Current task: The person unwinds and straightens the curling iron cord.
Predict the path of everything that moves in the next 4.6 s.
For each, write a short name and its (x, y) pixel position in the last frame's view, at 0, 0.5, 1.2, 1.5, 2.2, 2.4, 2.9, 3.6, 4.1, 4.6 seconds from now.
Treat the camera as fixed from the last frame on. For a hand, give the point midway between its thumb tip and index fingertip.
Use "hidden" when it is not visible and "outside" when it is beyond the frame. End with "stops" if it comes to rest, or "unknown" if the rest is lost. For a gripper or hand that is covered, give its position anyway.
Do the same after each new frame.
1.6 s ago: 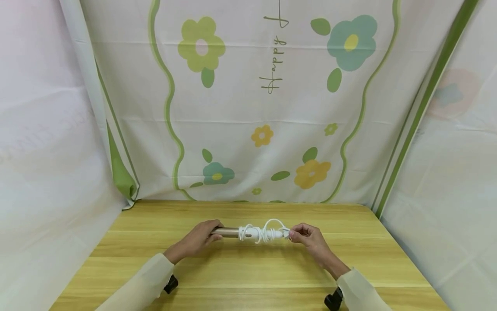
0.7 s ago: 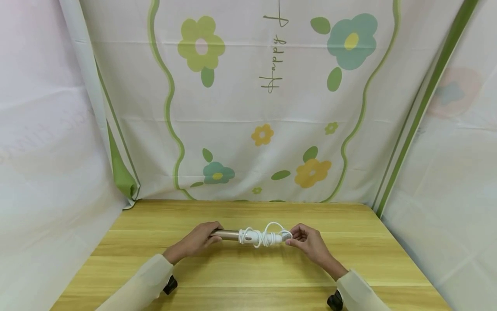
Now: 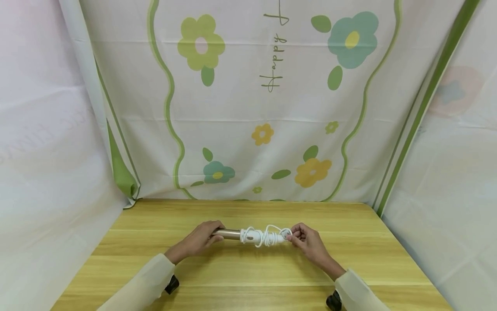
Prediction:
white and rose-gold curling iron with cord: (248, 236) (249, 235) (249, 239) (249, 242) (247, 243) (245, 237) (244, 224) (245, 233) (242, 233) (240, 229)
left hand: (224, 238) (224, 237) (225, 239) (225, 242) (223, 243) (221, 238) (219, 230) (220, 235) (217, 235) (215, 232)
right hand: (289, 238) (290, 237) (287, 234) (286, 235) (288, 228) (291, 231) (292, 250) (293, 236) (302, 223) (307, 243)

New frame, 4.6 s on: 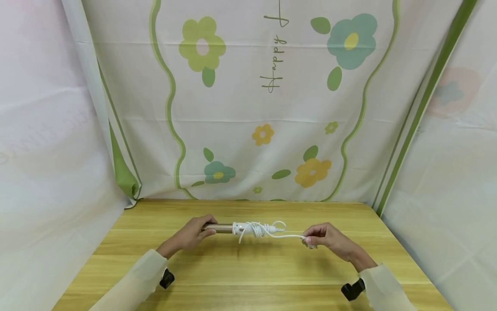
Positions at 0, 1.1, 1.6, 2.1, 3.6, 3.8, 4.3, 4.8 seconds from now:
right hand: (306, 242) (305, 264) (285, 264) (264, 242) (289, 220) (293, 215) (300, 222) (303, 240)

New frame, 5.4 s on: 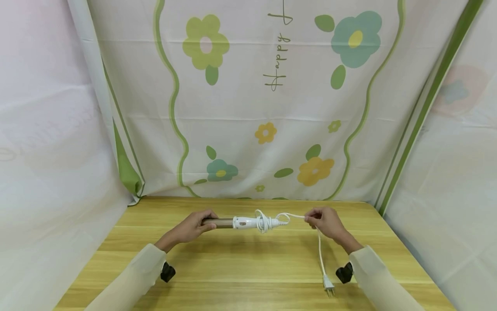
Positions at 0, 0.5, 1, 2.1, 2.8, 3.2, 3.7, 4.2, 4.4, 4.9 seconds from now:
white and rose-gold curling iron with cord: (241, 223) (240, 224) (235, 221) (232, 209) (234, 210) (235, 212) stops
left hand: (217, 226) (216, 227) (211, 225) (207, 217) (210, 217) stops
right hand: (306, 221) (317, 204) (327, 205) (325, 225) (321, 240) (301, 226) (279, 218) (271, 221) (272, 224) (274, 228)

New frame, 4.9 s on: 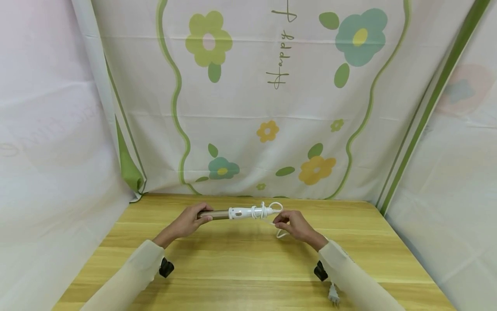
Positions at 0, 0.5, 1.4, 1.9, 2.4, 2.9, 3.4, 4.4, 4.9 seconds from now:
white and rose-gold curling iron with cord: (237, 213) (236, 217) (233, 206) (234, 208) (234, 218) (231, 210) (227, 201) stops
left hand: (212, 218) (211, 221) (208, 213) (210, 215) (209, 221) (206, 217) (203, 209) stops
right hand: (275, 226) (281, 216) (289, 222) (290, 223) (299, 201) (305, 203) (308, 216) (316, 226) (318, 230)

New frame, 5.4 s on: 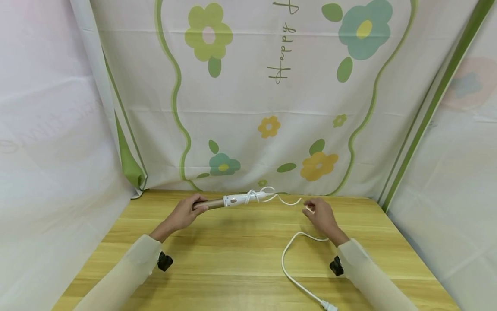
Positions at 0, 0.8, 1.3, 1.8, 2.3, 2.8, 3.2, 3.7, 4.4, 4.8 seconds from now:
white and rose-gold curling iron with cord: (232, 200) (232, 203) (234, 208) (231, 209) (228, 201) (231, 199) (234, 206) (231, 210) (227, 201) (224, 194)
right hand: (304, 209) (275, 207) (278, 210) (282, 203) (284, 209) (286, 218) (289, 209) (295, 194) (301, 201) (302, 209)

